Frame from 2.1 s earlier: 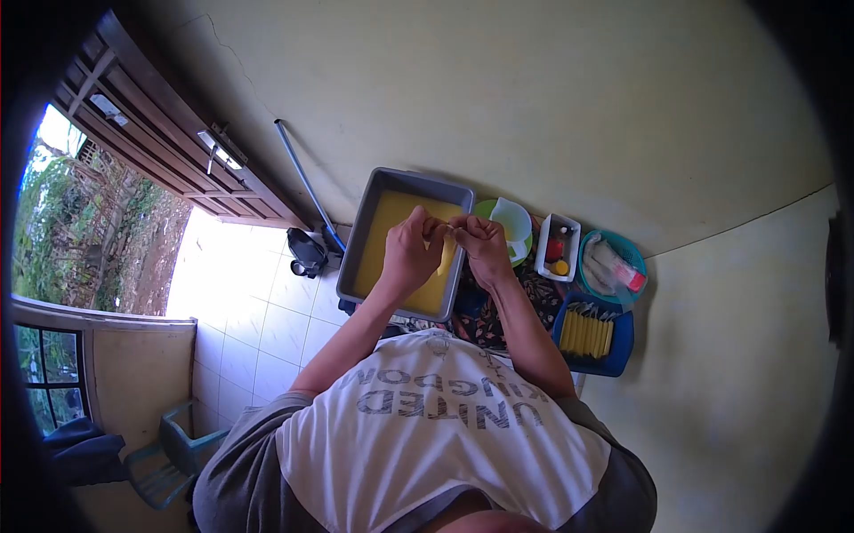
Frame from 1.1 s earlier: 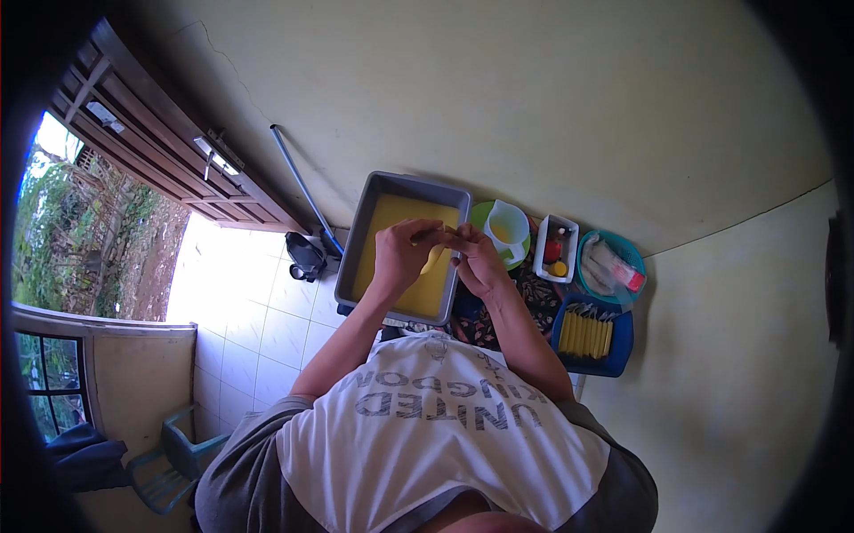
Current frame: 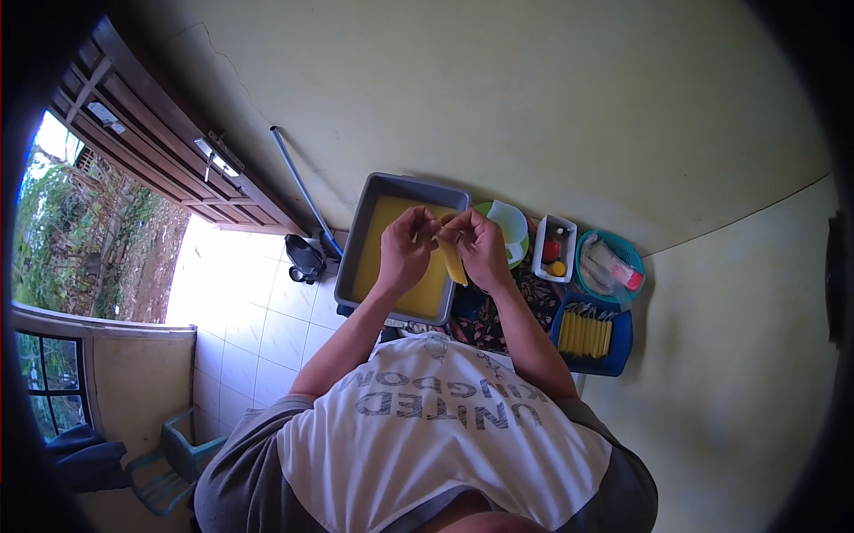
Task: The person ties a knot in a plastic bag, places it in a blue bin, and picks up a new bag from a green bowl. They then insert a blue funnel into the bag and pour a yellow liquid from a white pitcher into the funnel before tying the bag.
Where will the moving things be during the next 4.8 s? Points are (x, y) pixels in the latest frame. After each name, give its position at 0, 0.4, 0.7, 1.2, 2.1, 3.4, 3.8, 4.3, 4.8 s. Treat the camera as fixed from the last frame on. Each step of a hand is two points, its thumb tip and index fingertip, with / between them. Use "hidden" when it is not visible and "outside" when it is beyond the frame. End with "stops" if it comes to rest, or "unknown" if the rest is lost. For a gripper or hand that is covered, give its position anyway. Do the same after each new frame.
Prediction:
plastic tube bag of yellow liquid: (452, 260) (459, 264) (458, 270) (454, 279) (453, 280) (456, 290) (459, 289) (493, 309) (584, 334)
left hand: (435, 226)/(434, 227) (441, 226)/(441, 217) (437, 224)/(435, 228) (438, 219)/(435, 223) (438, 220)/(428, 228) (423, 217)/(423, 225) (446, 238)/(444, 248) (491, 279)/(483, 282) (533, 341)/(531, 338)
right hand: (444, 231)/(450, 229) (448, 232)/(452, 230) (443, 238)/(445, 239) (447, 239)/(445, 238) (450, 232)/(444, 236) (444, 248)/(434, 255) (451, 246)/(446, 249) (488, 312)/(498, 303) (577, 336)/(588, 335)

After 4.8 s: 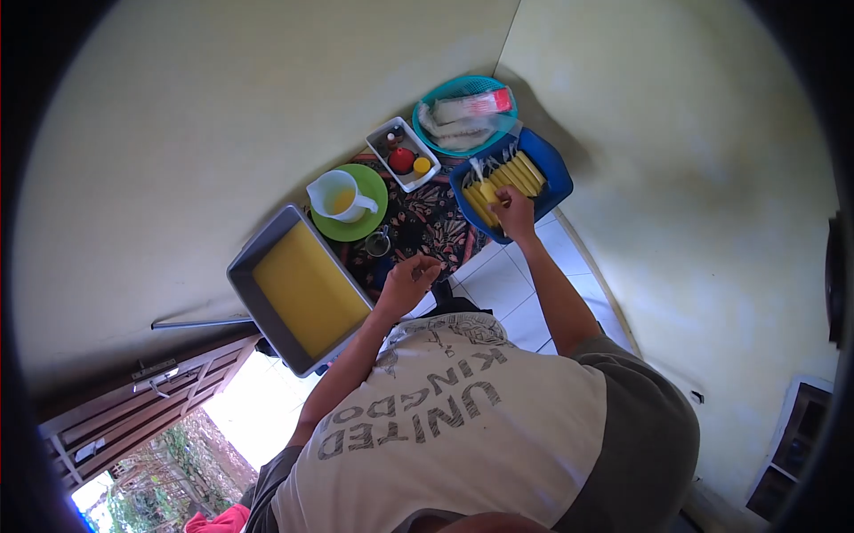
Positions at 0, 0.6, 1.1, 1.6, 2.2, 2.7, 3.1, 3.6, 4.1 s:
clear plastic tube bag: hidden hidden (467, 128) (426, 159) (364, 219) (309, 273) (297, 287) (301, 313) (283, 326)
blue funnel: (383, 270) (383, 270) (383, 270) (383, 270) (383, 270) (383, 270) (383, 270) (383, 272) (378, 287)
left hand: (436, 270)/(435, 266) (443, 246)/(441, 247) (435, 208)/(431, 205) (427, 178)/(411, 160) (344, 254)/(341, 243) (260, 270)/(259, 262) (270, 280)/(265, 278) (286, 299)/(279, 297) (277, 306)/(270, 304)
right hand: (488, 208)/(498, 195) (492, 184)/(497, 178) (457, 143)/(453, 142) (443, 152)/(441, 144) (391, 195)/(395, 169) (359, 283)/(359, 263) (362, 268)/(369, 259) (383, 288)/(390, 253) (383, 306)/(378, 265)

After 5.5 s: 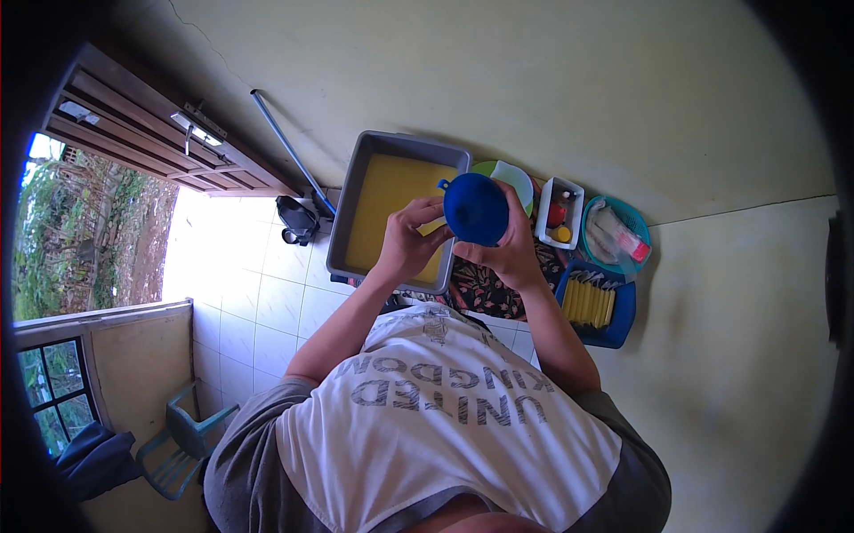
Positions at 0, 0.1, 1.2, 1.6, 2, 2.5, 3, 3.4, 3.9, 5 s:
clear plastic tube bag: (446, 237) (443, 235) hidden hidden (409, 249) stops
blue funnel: (475, 209) (472, 207) (428, 190) (420, 191) (414, 191) (416, 197) stops
translucent white pitcher: (514, 185) (514, 185) (510, 186) (520, 166) (487, 183) (476, 184) (475, 191) (477, 191) (476, 189) (481, 179)
left hand: (452, 232)/(456, 210) (450, 230)/(454, 210) (424, 212)/(422, 199) (416, 213)/(413, 200) (415, 214)/(411, 202) (415, 221)/(411, 209) stops
right hand: (460, 250)/(480, 184) (459, 251)/(477, 182) (526, 199)/(519, 212) (572, 161)/(571, 181) (530, 156)/(571, 175) (496, 161)/(567, 164) (477, 174)/(555, 164) (476, 175)/(561, 168) (472, 175)/(558, 162) (481, 167)/(564, 150)

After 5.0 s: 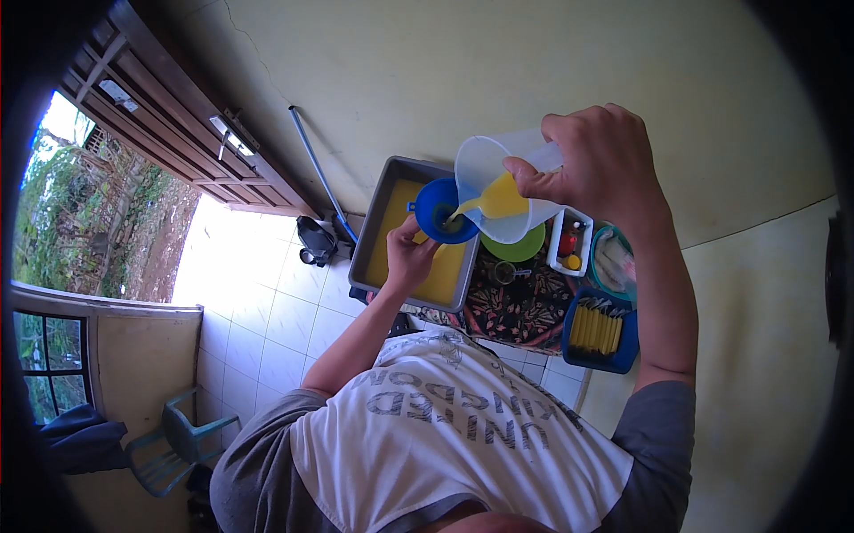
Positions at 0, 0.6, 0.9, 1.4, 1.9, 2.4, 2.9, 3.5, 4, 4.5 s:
blue funnel: (447, 211) (447, 211) (448, 211) (448, 211) (448, 211) (448, 210) (448, 210) (449, 209) (456, 213) (459, 223)
translucent white pitcher: (508, 184) (509, 183) (510, 182) (511, 182) (510, 181) (510, 181) (510, 178) (512, 179) (539, 187) (524, 214)
right hand: (510, 169)/(573, 159) (510, 167)/(573, 157) (512, 168)/(573, 157) (513, 165)/(578, 158) (516, 165)/(577, 157) (511, 163)/(575, 153) (513, 162)/(574, 150) (521, 158)/(579, 154) (576, 171)/(577, 190) (550, 223)/(538, 235)

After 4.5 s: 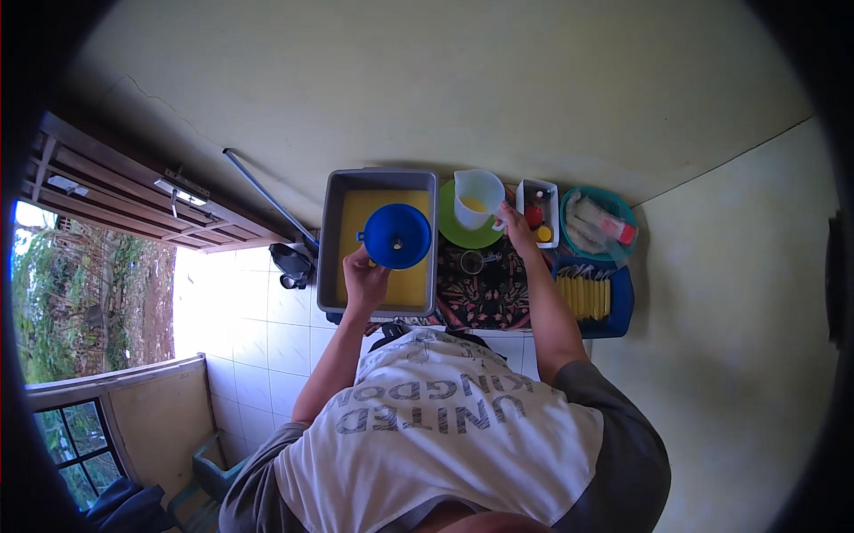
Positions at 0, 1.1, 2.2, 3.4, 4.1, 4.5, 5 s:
clear plastic tube bag: hidden hidden (423, 252) (397, 268) (394, 275) (408, 288) (423, 302)
blue funnel: (396, 236) (412, 238) (465, 295) (451, 302) stops
left hand: (395, 255)/(395, 250) (405, 260)/(406, 253) (427, 239)/(422, 224) (401, 254)/(391, 246) (391, 257)/(405, 258) (390, 247)/(404, 250) (396, 255)/(410, 258)
right hand: (506, 204)/(497, 217) (407, 279)/(420, 208) (466, 307)/(474, 289) (404, 248)/(402, 242) (404, 248)/(404, 223) (399, 262)/(398, 262) (404, 266)/(413, 275)

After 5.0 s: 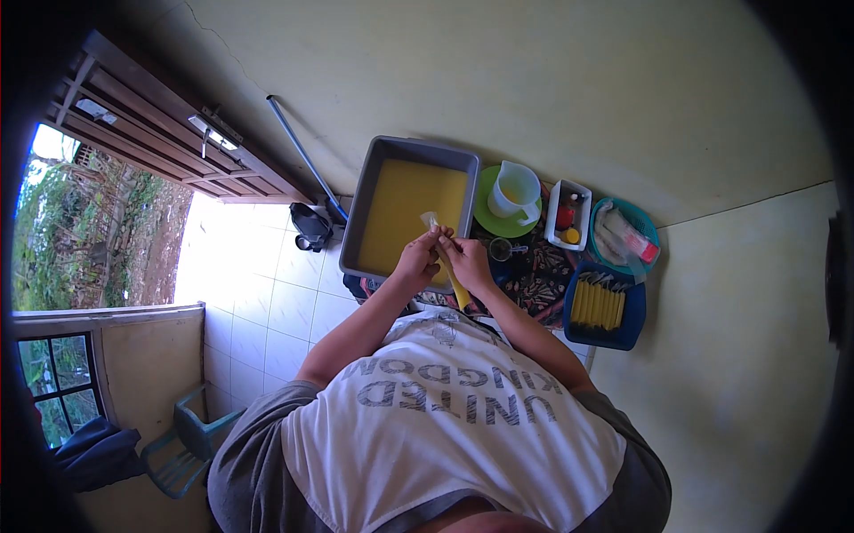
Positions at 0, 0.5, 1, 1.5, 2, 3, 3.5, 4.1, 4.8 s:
clear plastic tube bag: (454, 277) (455, 278) (454, 277) (452, 271) (438, 217) (423, 240) (437, 244) (440, 242) (454, 270)
right hand: (442, 237)/(448, 249) (442, 237)/(448, 248) (441, 237)/(449, 249) (442, 236)/(448, 246) (435, 208)/(438, 201) (414, 195)/(411, 203) (420, 196)/(421, 202) (429, 217)/(438, 199) (433, 235)/(441, 233)

